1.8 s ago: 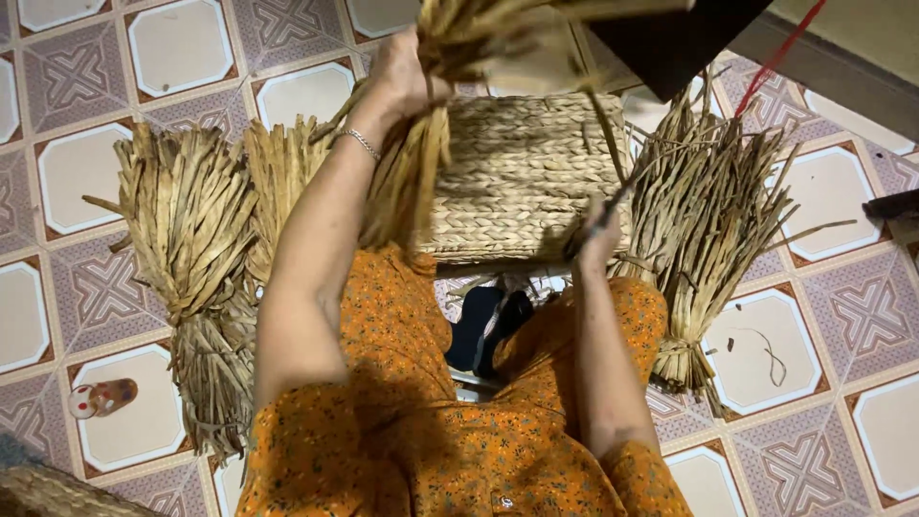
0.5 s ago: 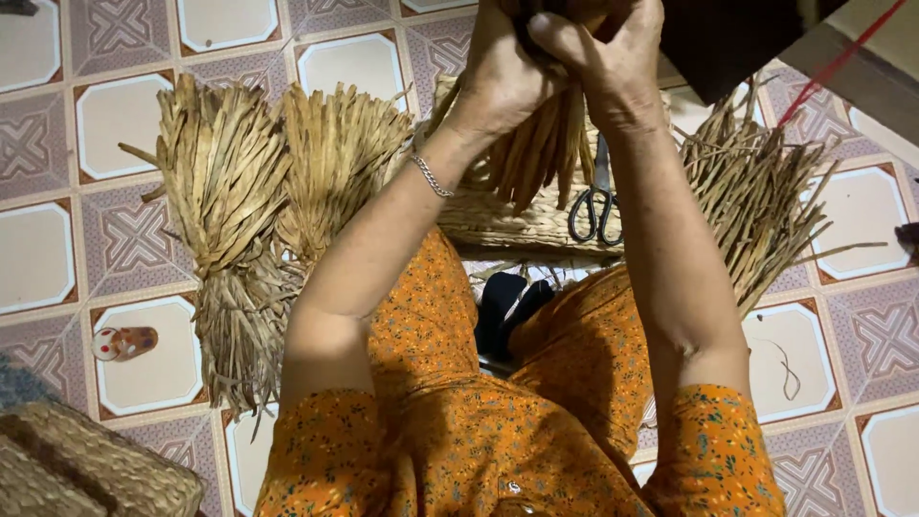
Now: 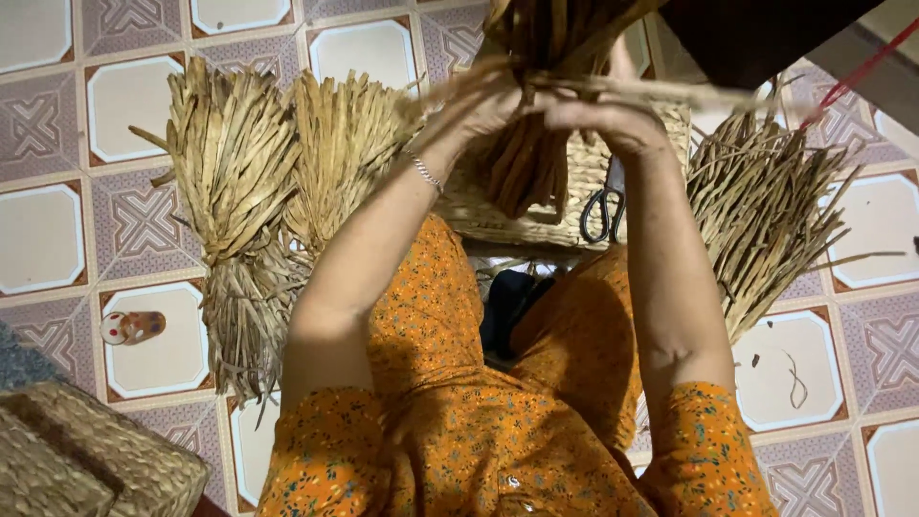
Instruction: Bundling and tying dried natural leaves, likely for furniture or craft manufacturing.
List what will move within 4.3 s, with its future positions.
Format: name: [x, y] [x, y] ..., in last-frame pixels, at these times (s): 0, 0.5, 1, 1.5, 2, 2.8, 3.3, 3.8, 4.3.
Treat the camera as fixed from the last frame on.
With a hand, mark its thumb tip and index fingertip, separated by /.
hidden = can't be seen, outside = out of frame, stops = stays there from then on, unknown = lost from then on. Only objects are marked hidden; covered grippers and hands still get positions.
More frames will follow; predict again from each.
bundle of long dried leaves: [543, 79] [596, 87] [670, 65] [686, 59] [695, 120] [684, 198] [677, 205] [685, 201] [695, 198]
single dried leaf strip: hidden hidden hidden hidden [397, 221] [206, 304] [591, 128] [639, 222] hidden
left hand: [560, 87]/[559, 45] [630, 125]/[633, 40] [532, 140]/[523, 124] [504, 205]/[475, 169] [453, 211]/[454, 205] [194, 264]/[202, 265] [555, 180]/[575, 157] [536, 222]/[543, 205] [516, 253]/[510, 200]
right hand: [549, 112]/[590, 20] [595, 104]/[607, 83] [710, 40]/[711, 38] [739, 11]/[733, 14] [733, 83]/[739, 91] [712, 185]/[716, 183] [710, 188]/[709, 184] [705, 183]/[704, 168] [709, 186]/[701, 170]

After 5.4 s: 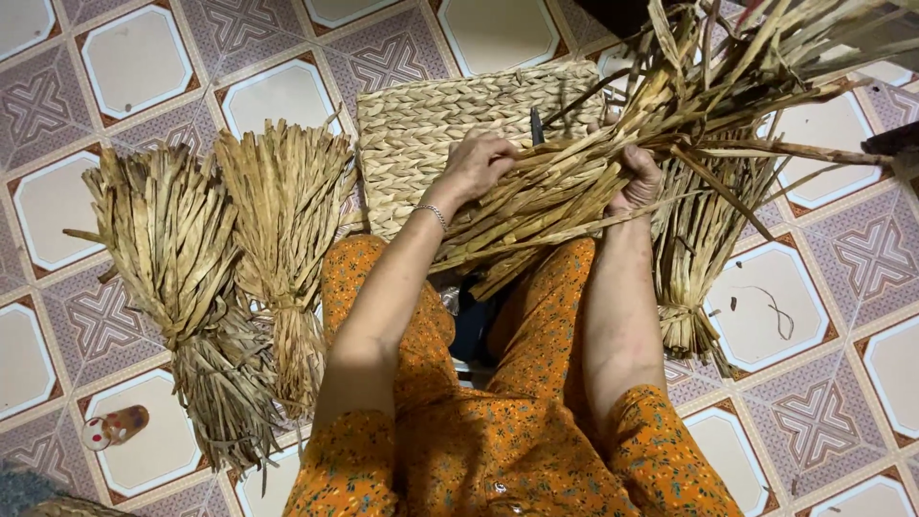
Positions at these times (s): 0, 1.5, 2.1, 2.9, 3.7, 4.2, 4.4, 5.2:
bundle of long dried leaves: [617, 155] [622, 152] [582, 124] [466, 91] [463, 89] [457, 79] [403, 132] [319, 249]
left hand: [514, 164]/[517, 149] [491, 213]/[484, 196] [564, 231]/[530, 100] [490, 145]/[469, 76] [484, 112]/[475, 113] [450, 97]/[451, 49] [408, 115]/[417, 83] [322, 216]/[323, 228]
right hand: [630, 149]/[625, 114] [636, 135]/[634, 123] [585, 98]/[592, 88] [463, 117]/[480, 38] [479, 121]/[472, 123] [481, 101]/[477, 83] [593, 119]/[540, 95] [578, 178]/[585, 185]

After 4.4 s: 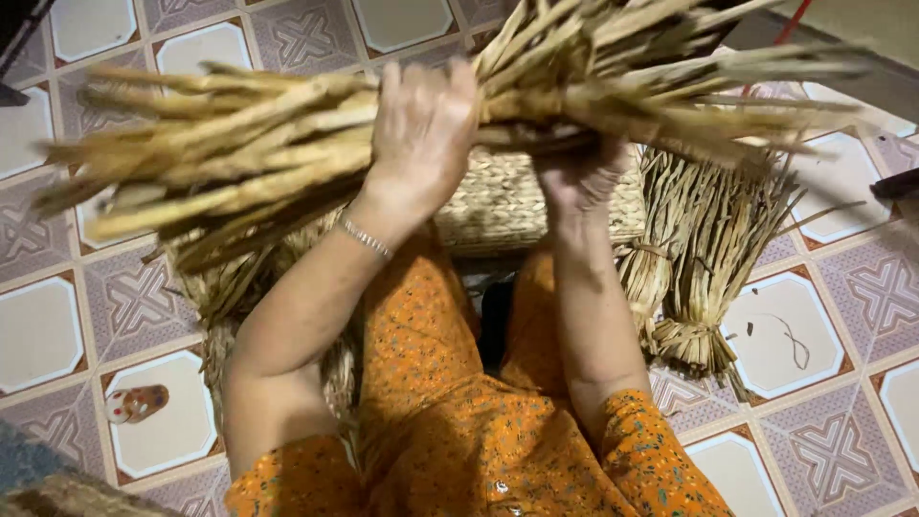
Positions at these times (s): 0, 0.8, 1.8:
bundle of long dried leaves: [438, 122] [349, 233] [440, 278]
left hand: [444, 105]/[456, 73] [354, 200]/[354, 212] [457, 275]/[460, 242]
right hand: [627, 118]/[576, 91] [605, 178]/[611, 185] [633, 181]/[623, 183]

